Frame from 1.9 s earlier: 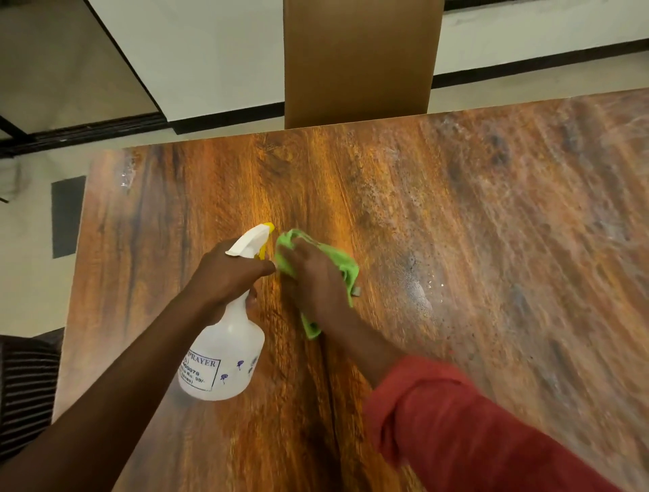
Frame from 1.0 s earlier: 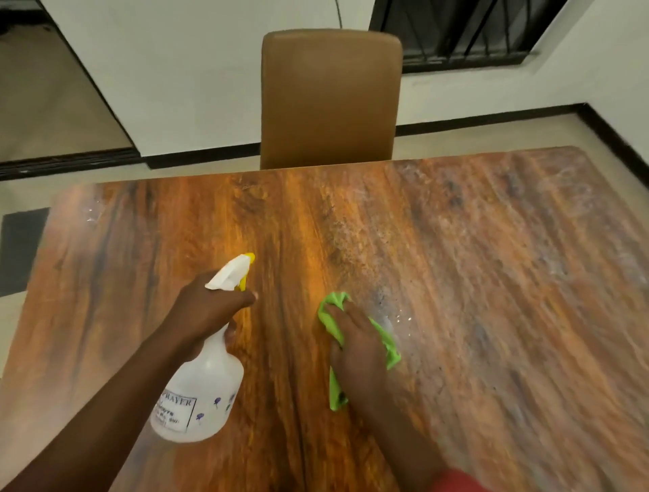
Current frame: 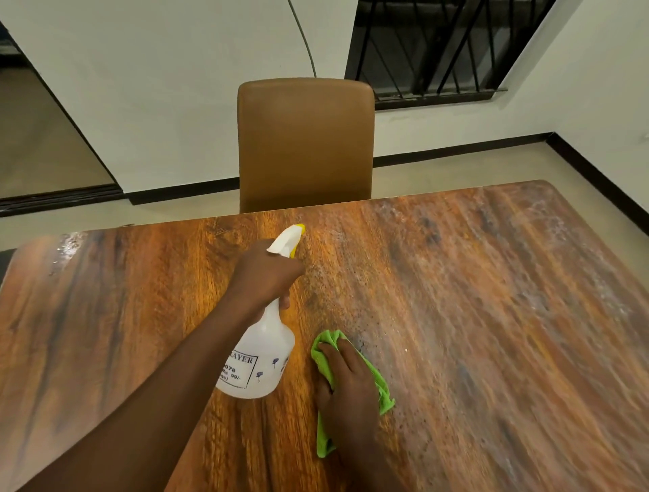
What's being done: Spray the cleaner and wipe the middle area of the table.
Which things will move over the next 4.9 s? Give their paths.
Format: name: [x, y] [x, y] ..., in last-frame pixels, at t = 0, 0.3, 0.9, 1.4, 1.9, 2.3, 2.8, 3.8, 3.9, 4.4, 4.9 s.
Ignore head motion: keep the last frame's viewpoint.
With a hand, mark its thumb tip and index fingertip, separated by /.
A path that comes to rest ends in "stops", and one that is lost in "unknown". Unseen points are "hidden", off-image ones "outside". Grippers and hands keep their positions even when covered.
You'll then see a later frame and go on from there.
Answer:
white spray bottle with yellow nozzle: [264, 333] [255, 345] [238, 407] [225, 401] [212, 393] [194, 379] [185, 384] [216, 372] [213, 376] [210, 394] [165, 460]
green cloth: [348, 390] [349, 389] [349, 391] [344, 355] [315, 342] [286, 308] [309, 286] [315, 252] [321, 239] [288, 267] [290, 344]
left hand: [304, 265]/[288, 246] [288, 279]/[279, 263] [285, 328]/[274, 310] [270, 322]/[256, 293] [256, 315]/[247, 296] [233, 305]/[225, 290] [229, 307]/[220, 293] [261, 299]/[249, 281] [258, 304]/[248, 288] [258, 318]/[249, 296] [235, 372]/[226, 337]
right hand: [315, 384]/[322, 351] [318, 383]/[323, 349] [318, 383]/[325, 348] [320, 344]/[321, 306] [289, 336]/[288, 306] [259, 304]/[257, 276] [286, 277]/[286, 251] [295, 242]/[292, 222] [301, 226]/[301, 208] [266, 260]/[259, 240] [269, 340]/[260, 311]

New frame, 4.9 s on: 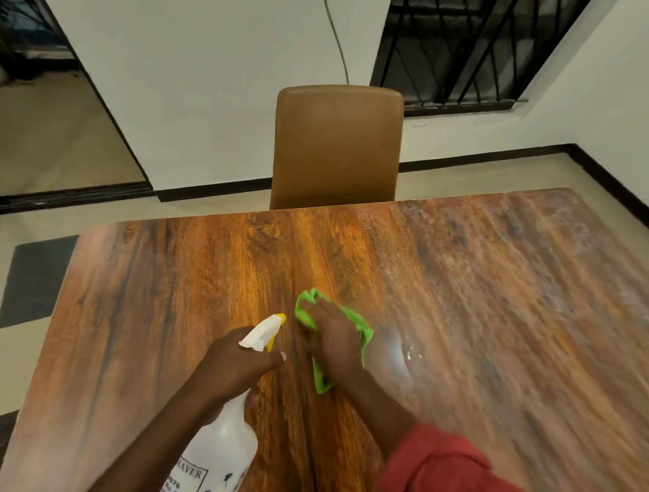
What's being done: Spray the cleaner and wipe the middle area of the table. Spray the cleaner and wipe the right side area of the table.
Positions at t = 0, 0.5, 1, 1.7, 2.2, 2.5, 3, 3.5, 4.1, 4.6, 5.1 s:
white spray bottle with yellow nozzle: [225, 431] outside outside outside outside outside outside outside outside outside outside
green cloth: [333, 335] [484, 484] outside outside outside outside outside outside outside outside outside
left hand: [290, 354]/[277, 322] outside/[351, 481] outside outside outside outside outside outside outside outside outside
right hand: [313, 329]/[304, 301] [489, 444]/[474, 424] outside outside outside outside outside outside outside outside outside

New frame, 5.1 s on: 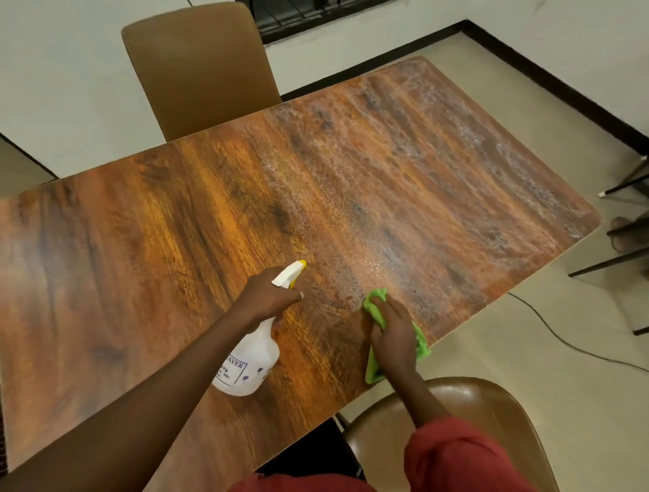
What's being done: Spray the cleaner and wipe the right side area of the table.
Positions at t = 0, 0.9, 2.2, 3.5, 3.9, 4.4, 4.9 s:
white spray bottle with yellow nozzle: [255, 343] [241, 337] [248, 315] [221, 279] [211, 268] [204, 268] [202, 267]
green cloth: [392, 336] [324, 332] [363, 309] [328, 240] [321, 257] [282, 259] [280, 240]
left hand: [301, 292]/[295, 275] [281, 283]/[273, 264] [287, 264]/[280, 246] [253, 231]/[245, 219] [244, 220]/[235, 209] [236, 221]/[229, 213] [234, 219]/[226, 210]
right hand: [377, 322]/[376, 296] [294, 349]/[284, 323] [345, 308]/[336, 281] [307, 239]/[303, 219] [305, 255]/[299, 237] [260, 272]/[250, 254] [254, 250]/[249, 232]

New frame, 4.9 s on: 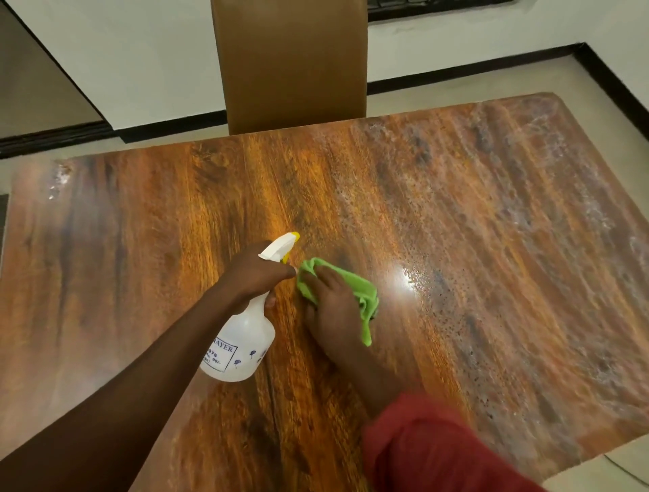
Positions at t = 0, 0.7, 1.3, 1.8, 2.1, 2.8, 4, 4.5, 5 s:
white spray bottle with yellow nozzle: [245, 324] [246, 305] [267, 281] [279, 248] [277, 241] [244, 261] [240, 257] [212, 280] [172, 414]
green cloth: [341, 295] [358, 276] [374, 264] [382, 276] [385, 233] [346, 180] [311, 162] [270, 208] [290, 323]
left hand: [296, 268]/[289, 250] [288, 244]/[279, 223] [310, 226]/[301, 207] [313, 188]/[298, 173] [315, 177]/[299, 161] [279, 203]/[272, 192] [276, 198]/[270, 186] [252, 217]/[248, 206] [231, 332]/[228, 296]
right hand: [308, 301]/[305, 273] [337, 269]/[329, 247] [355, 253]/[352, 233] [358, 268]/[359, 244] [363, 222]/[366, 195] [322, 172]/[320, 146] [291, 152]/[282, 131] [241, 217]/[232, 201] [258, 326]/[254, 298]

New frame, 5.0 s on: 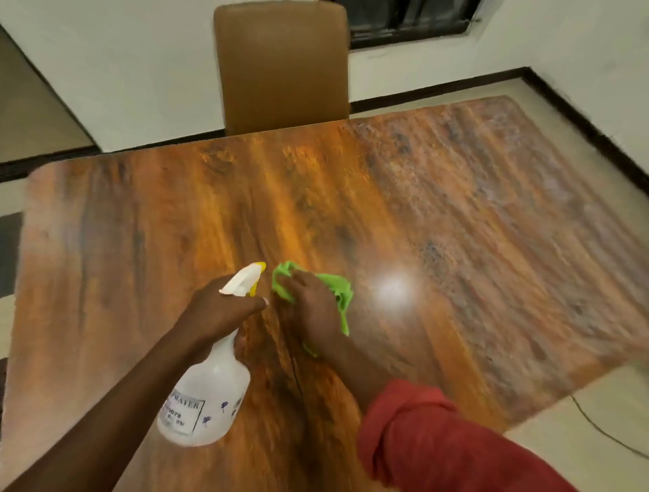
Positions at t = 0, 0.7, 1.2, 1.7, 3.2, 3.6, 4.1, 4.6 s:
white spray bottle with yellow nozzle: [213, 375] outside outside hidden outside outside outside outside
green cloth: [315, 301] outside hidden hidden outside outside outside outside
left hand: [267, 298]/[261, 268] outside outside unknown
right hand: [285, 304]/[280, 279] outside unknown

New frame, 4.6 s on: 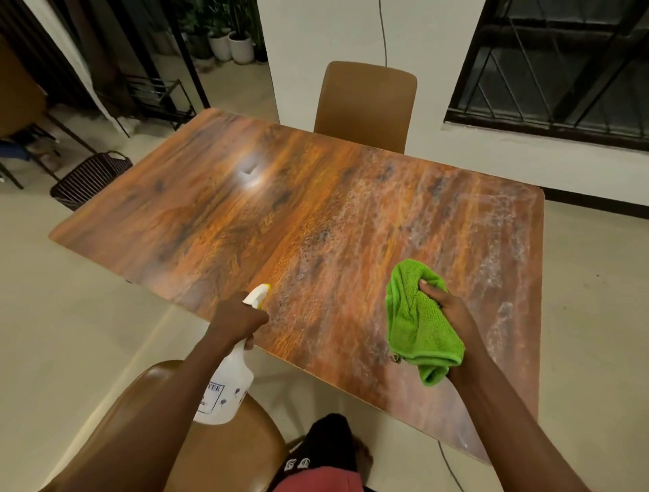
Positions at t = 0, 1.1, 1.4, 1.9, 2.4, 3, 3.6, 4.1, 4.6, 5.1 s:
white spray bottle with yellow nozzle: [229, 371] [215, 291] [211, 305] [196, 311] [190, 328] [232, 266] [229, 266] [239, 258] [248, 244] [252, 229]
green cloth: [421, 322] [308, 322] [302, 317] [310, 305] [324, 294] [269, 329] [267, 306] [313, 276] [316, 253] [324, 249]
left hand: [262, 321]/[258, 308] [252, 256]/[248, 248] [247, 268]/[242, 262] [239, 281]/[230, 278] [243, 312]/[240, 304] [272, 243]/[267, 233] [269, 242]/[263, 234] [277, 235]/[273, 228] [287, 219]/[282, 214] [290, 206]/[286, 203]
right hand: [417, 284]/[400, 276] [288, 336]/[278, 315] [284, 323]/[272, 303] [300, 297]/[294, 285] [322, 284]/[320, 270] [245, 351]/[229, 341] [245, 323]/[232, 307] [297, 272]/[292, 261] [302, 250]/[298, 235] [312, 247]/[311, 228]

